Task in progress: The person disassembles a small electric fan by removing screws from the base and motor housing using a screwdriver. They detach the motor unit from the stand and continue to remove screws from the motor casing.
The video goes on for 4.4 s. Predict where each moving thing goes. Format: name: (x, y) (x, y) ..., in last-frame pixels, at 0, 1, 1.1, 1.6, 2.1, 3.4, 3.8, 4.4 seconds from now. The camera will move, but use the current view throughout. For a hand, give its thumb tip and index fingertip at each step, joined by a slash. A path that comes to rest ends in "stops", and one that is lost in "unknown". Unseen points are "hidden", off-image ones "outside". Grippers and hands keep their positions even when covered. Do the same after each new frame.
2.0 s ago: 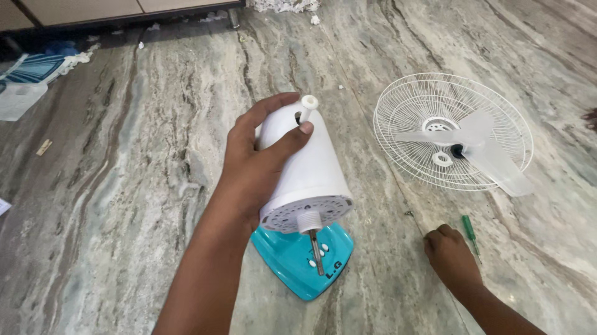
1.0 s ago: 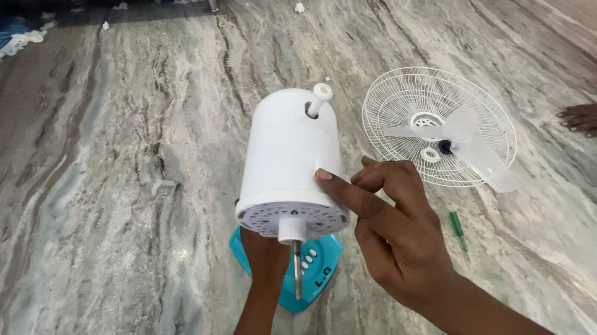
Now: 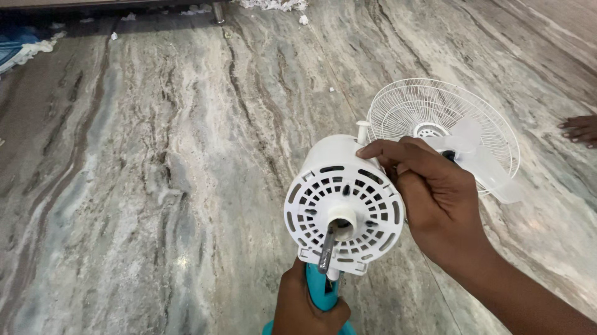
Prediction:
white fan motor on teal stand: (342, 209) (322, 220) (325, 220) (342, 223) (345, 220) (336, 210) stops
left hand: (336, 297)/(331, 248) (344, 267)/(271, 225) (342, 268)/(264, 228) (346, 276)/(307, 233) (362, 266)/(312, 259) (338, 283)/(344, 277) stops
right hand: (403, 173)/(365, 159) (392, 198)/(369, 178) (391, 197)/(368, 177) (412, 193)/(375, 180) (413, 189)/(374, 171) (390, 189)/(385, 174) (381, 203)/(365, 185) (384, 204)/(372, 185)

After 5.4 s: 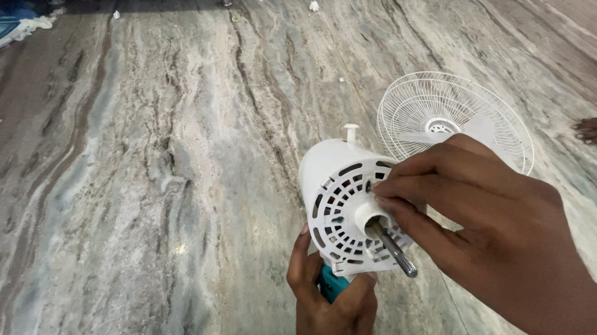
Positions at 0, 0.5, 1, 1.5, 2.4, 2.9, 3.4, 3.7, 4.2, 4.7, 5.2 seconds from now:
white fan motor on teal stand: (354, 209) (354, 212) (354, 213) (366, 215) (361, 214) (355, 209) (355, 211) (352, 208) (351, 208) (335, 203) (331, 200)
green screwdriver: hidden hidden hidden hidden hidden hidden hidden hidden hidden (474, 237) (464, 228)
small metal screw: hidden hidden hidden hidden (373, 191) (365, 185) (365, 187) (363, 185) (363, 183) (345, 172) (345, 172)
left hand: (362, 281)/(371, 274) (362, 283)/(374, 271) (365, 279)/(377, 273) (369, 276)/(381, 268) (362, 278)/(367, 278) (361, 277)/(368, 266) (362, 276)/(369, 265) (359, 275)/(366, 263) (360, 277)/(365, 264) (342, 273)/(345, 253) (339, 271)/(342, 248)
right hand: (387, 215)/(389, 192) (408, 221)/(388, 189) (416, 228)/(392, 179) (392, 192)/(366, 157) (387, 193)/(360, 161) (385, 201)/(367, 183) (377, 198)/(380, 185) (375, 203)/(373, 188) (381, 189)/(378, 170) (476, 218)/(479, 218) (463, 242)/(463, 235)

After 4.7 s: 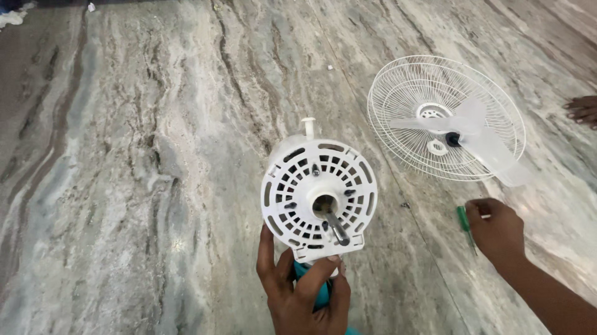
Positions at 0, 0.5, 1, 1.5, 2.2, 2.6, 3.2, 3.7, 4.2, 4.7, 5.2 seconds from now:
white fan motor on teal stand: (319, 199) (315, 197) (316, 200) (326, 196) stops
green screwdriver: (465, 225) (456, 216) (493, 105) (398, 153) (384, 158) (377, 174) (374, 160) (377, 161) (389, 169) (369, 164) (361, 176)
small metal screw: (315, 171) (315, 171) (315, 171) (315, 171) (328, 170) (327, 173) (324, 169) (326, 174) (333, 171) (325, 167) (323, 171)
left hand: (329, 270)/(330, 250) (326, 268)/(327, 246) (332, 269)/(329, 250) (337, 272)/(337, 247) (341, 270)/(340, 246) (341, 271)/(341, 247) (341, 270)/(339, 244) (341, 272)/(341, 247) (344, 277)/(346, 250) (340, 272)/(343, 245) (340, 272)/(342, 246)
right hand: (467, 206)/(470, 205) (456, 230)/(455, 223) (484, 128)/(514, 76) (424, 153)/(437, 112) (404, 178)/(416, 130) (402, 189)/(408, 154) (398, 170)/(413, 144) (381, 176)/(408, 148) (385, 178)/(396, 143) (380, 199)/(383, 165) (372, 211)/(372, 173)

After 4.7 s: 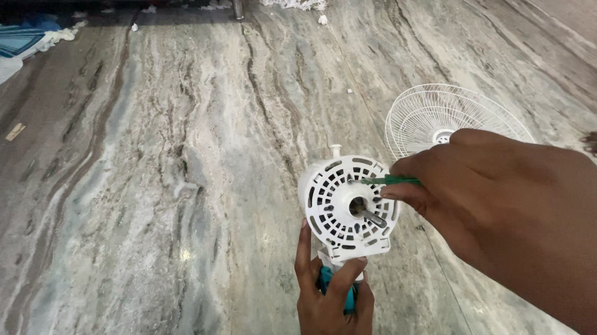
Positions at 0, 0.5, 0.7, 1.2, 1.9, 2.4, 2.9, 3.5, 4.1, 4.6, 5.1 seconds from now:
white fan motor on teal stand: (350, 205) (350, 207) (349, 207) (353, 208) (377, 235) (377, 237) (352, 223) (357, 222) (348, 217) (343, 211) (339, 211)
green screwdriver: (390, 181) (382, 190) (389, 189) (404, 156) (383, 173) (381, 172) (431, 179) (420, 187) (414, 178) (389, 171) (384, 175)
small metal screw: (351, 181) (350, 183) (349, 183) (384, 213) (384, 213) (384, 213) (384, 213) (384, 213) (347, 193) (340, 188) (334, 189)
left hand: (356, 283)/(360, 255) (357, 282)/(360, 256) (357, 280)/(360, 257) (357, 279)/(338, 252) (407, 289)/(319, 208) (408, 295)/(321, 207) (382, 270)/(300, 199) (390, 270)/(302, 201) (384, 261)/(300, 199) (377, 257)/(295, 203) (374, 254)/(291, 205)
right hand: (399, 211)/(403, 182) (392, 222)/(392, 188) (401, 216)/(410, 196) (406, 149)/(393, 155) (403, 165)/(384, 187) (403, 160)/(381, 176) (444, 183)/(439, 171) (416, 194)/(427, 178) (385, 196)/(428, 185) (382, 183)/(398, 169) (381, 193)/(395, 175)

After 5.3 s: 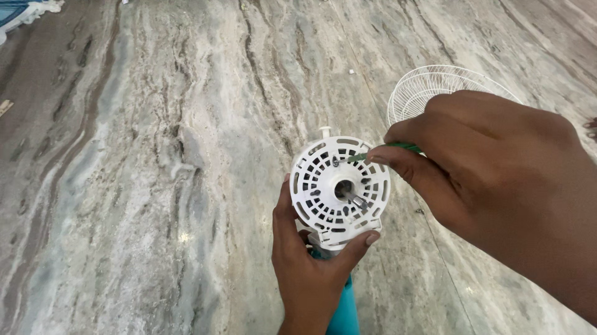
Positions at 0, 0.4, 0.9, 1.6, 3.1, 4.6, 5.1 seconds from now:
white fan motor on teal stand: (339, 187) (341, 186) (348, 185) (350, 185) (354, 186) (346, 186) (345, 185)
green screwdriver: (388, 149) (362, 162) (365, 159) (373, 160) (369, 159) (373, 166) (366, 165)
small metal screw: (336, 163) (340, 161) (346, 159) (349, 159) (352, 160) (342, 159) (339, 158)
left hand: (376, 232)/(290, 177) (377, 232)/(291, 174) (372, 235)/(298, 179) (369, 239)/(296, 178) (368, 244)/(300, 182) (364, 239)/(288, 178) (364, 239)/(288, 178)
right hand: (389, 167)/(405, 150) (385, 189)/(389, 158) (398, 179)/(382, 155) (390, 185)/(400, 158) (424, 174)/(385, 151) (400, 184)/(393, 165) (407, 195)/(389, 165)

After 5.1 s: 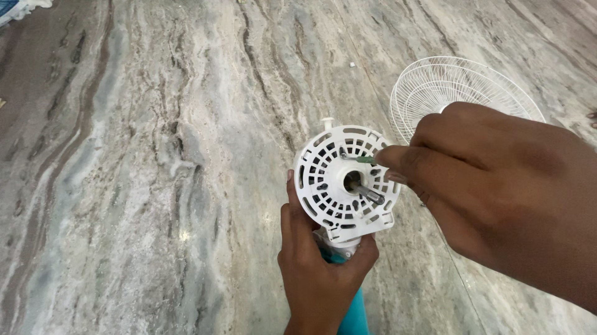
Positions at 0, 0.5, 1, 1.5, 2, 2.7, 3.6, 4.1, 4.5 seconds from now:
green screwdriver: (369, 160) (391, 148) (410, 172) (407, 166) (405, 166) (408, 163) (403, 134) (401, 139) (384, 139)
left hand: (368, 236)/(288, 175) (362, 233)/(266, 179) (372, 236)/(269, 185) (371, 240)/(289, 182) (375, 242)/(285, 182) (373, 243)/(286, 179) (370, 236)/(287, 177) (373, 240)/(291, 179) (376, 241)/(293, 178)
right hand: (413, 190)/(394, 160) (410, 179)/(387, 126) (387, 206)/(385, 167) (386, 206)/(386, 164) (384, 207)/(384, 162) (387, 201)/(398, 152) (409, 140)/(401, 123) (403, 148)/(392, 123) (405, 142)/(417, 103)

